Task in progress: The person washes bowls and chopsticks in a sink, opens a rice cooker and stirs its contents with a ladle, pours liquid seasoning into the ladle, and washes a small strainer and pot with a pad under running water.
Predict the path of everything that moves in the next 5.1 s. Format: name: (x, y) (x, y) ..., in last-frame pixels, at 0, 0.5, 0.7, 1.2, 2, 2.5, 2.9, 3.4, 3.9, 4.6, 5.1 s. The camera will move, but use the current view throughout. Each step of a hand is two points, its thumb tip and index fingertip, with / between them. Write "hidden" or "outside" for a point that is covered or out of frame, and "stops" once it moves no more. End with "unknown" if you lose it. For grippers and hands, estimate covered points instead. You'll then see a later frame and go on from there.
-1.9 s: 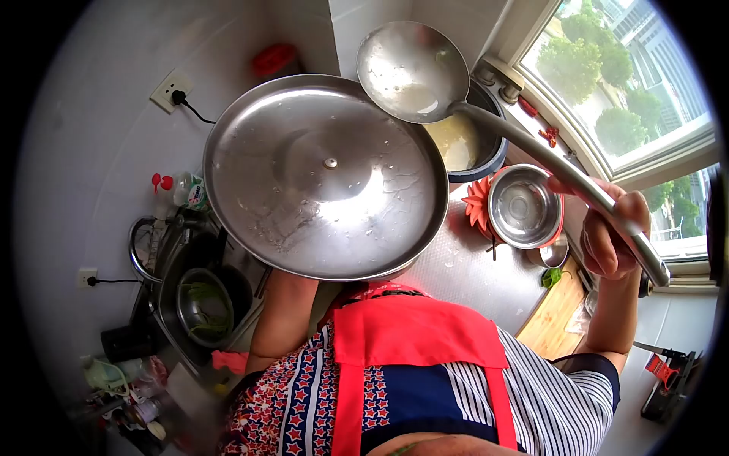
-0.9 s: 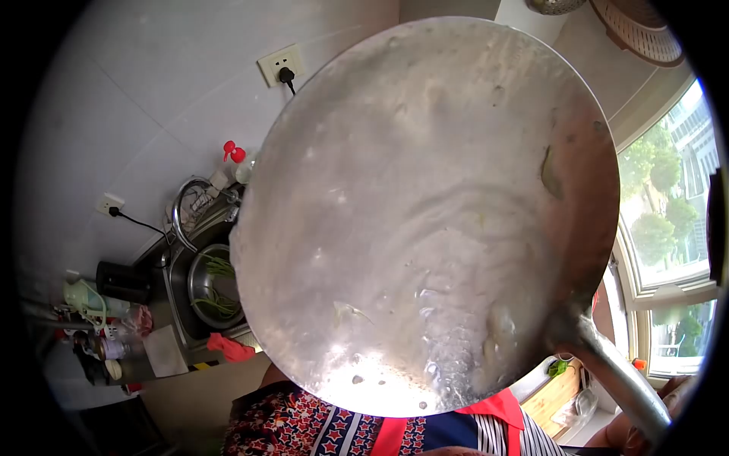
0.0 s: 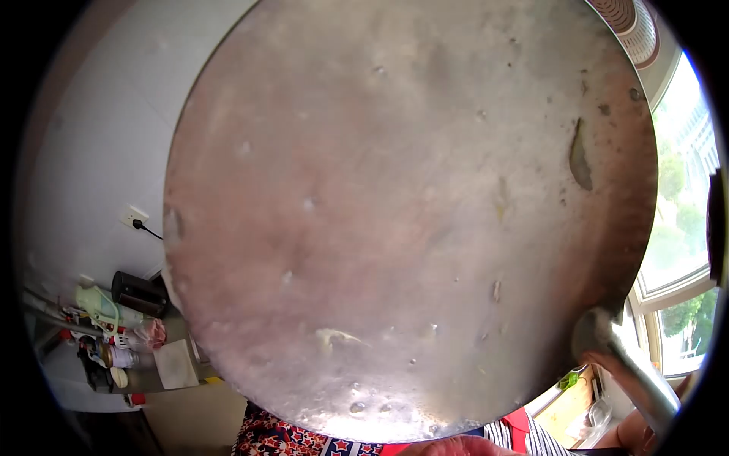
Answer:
steel ladle: (410, 199) (418, 187) (421, 192) (564, 166) (560, 220) (572, 210) (620, 244) (627, 278) (614, 262) (391, 263) (146, 346)
steel rice cooker lid: hidden hidden hidden hidden hidden hidden (553, 205) (535, 222) (530, 220) (523, 213) (523, 213)

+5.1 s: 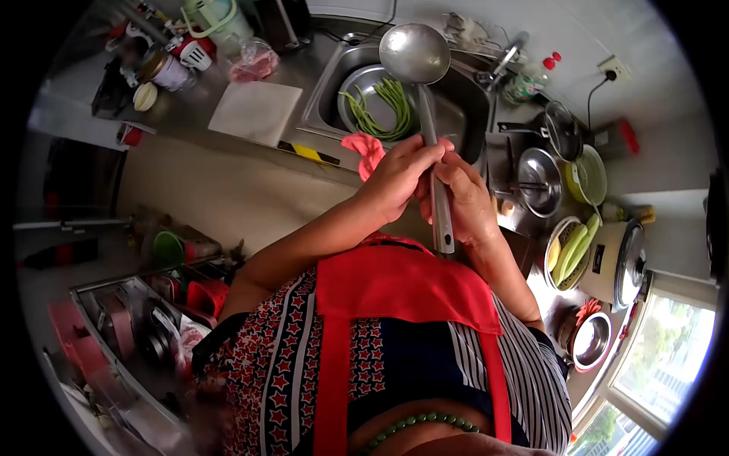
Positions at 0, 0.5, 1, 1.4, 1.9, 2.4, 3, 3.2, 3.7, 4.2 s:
steel ladle: (415, 54) (179, 79) (109, 133) (86, 136) (93, 89) (98, 72) stops
left hand: (435, 147)/(451, 149) (202, 118)/(219, 111) (121, 152)/(129, 143) (94, 154)/(100, 148) (92, 106)/(98, 104) (93, 89)/(99, 89) stops
right hand: (444, 163)/(423, 165) (205, 117)/(220, 138) (127, 146)/(131, 153) (97, 137)/(99, 140) (114, 66)/(116, 66) (128, 48)/(132, 37) (131, 44)/(135, 41) (132, 43)/(136, 40) (134, 41)/(137, 41) (133, 53)/(140, 50)

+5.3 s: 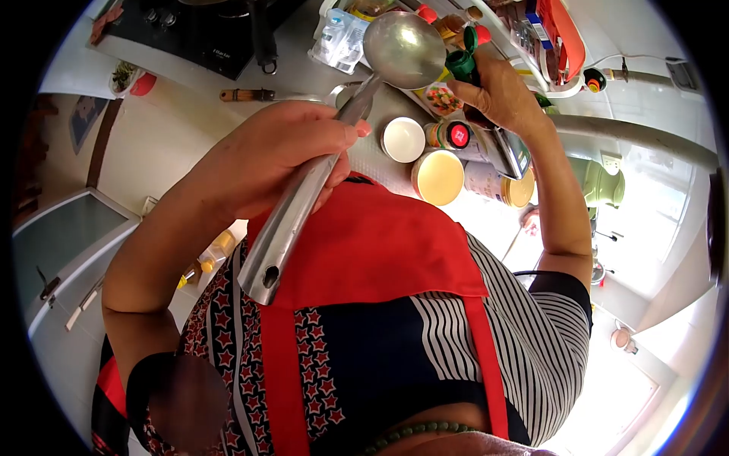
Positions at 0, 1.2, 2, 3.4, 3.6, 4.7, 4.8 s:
steel ladle: (404, 50) (389, 54) (410, 68) (504, 72) (495, 72) (493, 83) (496, 95)
dark sauce bottle with green cap: (492, 125) (490, 139) (493, 151) (498, 84) (482, 83) stops
left hand: (346, 130)/(368, 136) (341, 126)/(361, 135) (365, 138)/(381, 145) (458, 111)/(453, 124) (449, 112)/(445, 124) (444, 116)/(436, 131) (441, 122)/(435, 141)
right hand: (453, 83)/(471, 75) (436, 94)/(456, 90) (443, 105)/(464, 101) (497, 88)/(514, 81) (484, 79)/(498, 74) (499, 84)/(534, 77) (506, 119)/(524, 111)

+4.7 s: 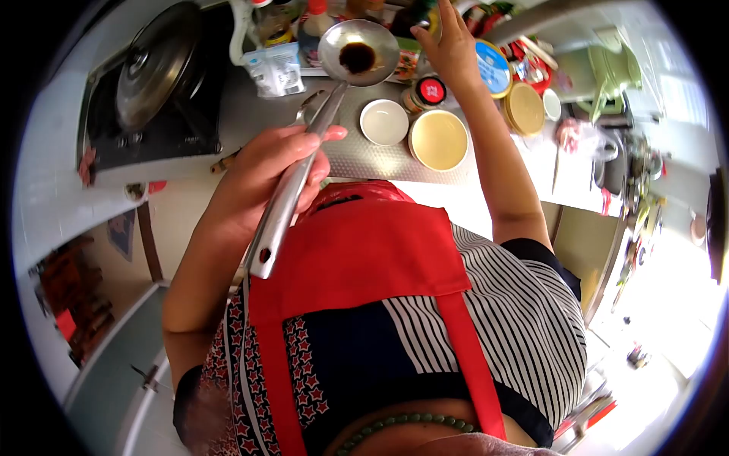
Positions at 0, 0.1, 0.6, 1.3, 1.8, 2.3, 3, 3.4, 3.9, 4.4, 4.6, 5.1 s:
steel ladle: (359, 52) (370, 58) (512, 149) (597, 251) (619, 253) (634, 245) (648, 211) (642, 198) (636, 196) stops
left hand: (314, 137)/(341, 138) (320, 141)/(350, 146) (532, 249)/(510, 239) (603, 278)/(596, 281) (620, 268)/(615, 270) (634, 261)/(631, 263) (651, 228)/(649, 230) (646, 217)/(644, 218) stops
right hand: (417, 25)/outside (445, 57)/(459, 37) (527, 216)/(525, 210) (596, 296)/(593, 293) (619, 281)/(616, 277) (636, 271)/(635, 270) (652, 234)/(651, 232) (649, 223)/(648, 222) (646, 223)/(645, 223) (643, 225)/(641, 225) stops

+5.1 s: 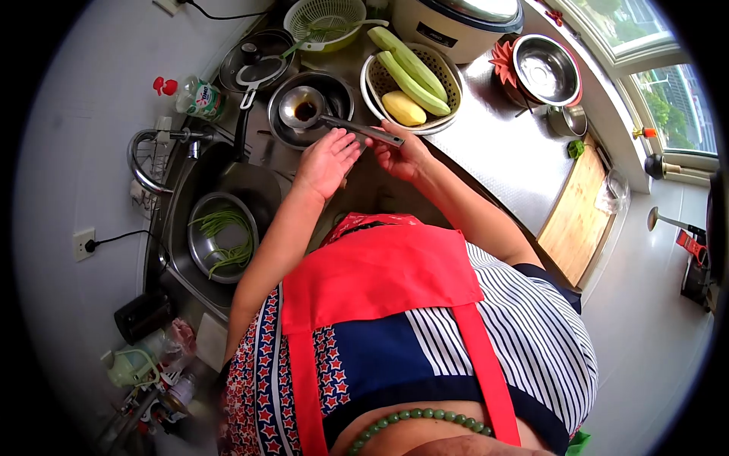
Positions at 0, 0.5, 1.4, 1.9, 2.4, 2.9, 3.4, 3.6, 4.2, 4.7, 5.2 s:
small glass lid with black knob: (255, 59) (255, 59) (255, 59) (255, 59) (252, 59) (288, 13) (317, 23) stops
small white mesh strainer: (261, 72) (261, 72) (261, 72) (261, 72) (261, 72) (260, 72) (245, 61) (227, 54) (224, 171) (209, 209) (217, 198)
left hand: (333, 129)/(345, 131) (337, 131)/(352, 134) (273, 179)/(286, 174) (222, 116)/(224, 108) (222, 82)/(222, 75) (252, 94)/(249, 102) (221, 103)/(221, 101) (198, 108)/(195, 96) (206, 251)/(193, 235) (215, 253)/(216, 251) (218, 229)/(222, 231)
right hand: (386, 121)/(376, 130) (393, 126)/(381, 136) (336, 180)/(330, 189) (236, 83)/(236, 75) (244, 58)/(245, 47) outside (311, 9)/outside (259, 4)/(267, 5) (230, 155)/(229, 156) (202, 170)/(199, 159) (197, 209)/(191, 201)

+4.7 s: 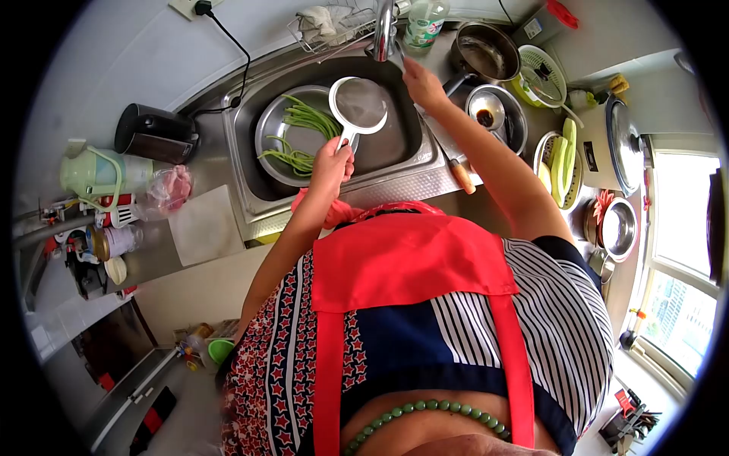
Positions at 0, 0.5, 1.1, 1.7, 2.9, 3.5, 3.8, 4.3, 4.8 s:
small white mesh strainer: (359, 104) (365, 102) (366, 94) (362, 94) (337, 125) (311, 118) (349, 113) (380, 102) (376, 111)
small saucepan with black handle: (485, 54) (485, 54) (485, 54) (484, 41) (417, 95) (373, 119) (384, 114) stops
left hand: (350, 147)/(352, 147) (361, 129)/(364, 135) (362, 125)/(361, 123) (357, 129)/(355, 129) (334, 162)/(330, 161) (315, 163)/(317, 161) (338, 154)/(341, 149) (361, 137)/(359, 119) (361, 147)/(358, 129)
right hand: (405, 74)/(406, 63) (359, 94)/(356, 81) (413, 103)/(423, 89) (454, 69)/(459, 73) (427, 185)/(436, 160) (401, 167)/(404, 173) (402, 171)/(413, 167) (418, 177)/(422, 161) (420, 169)/(421, 162)

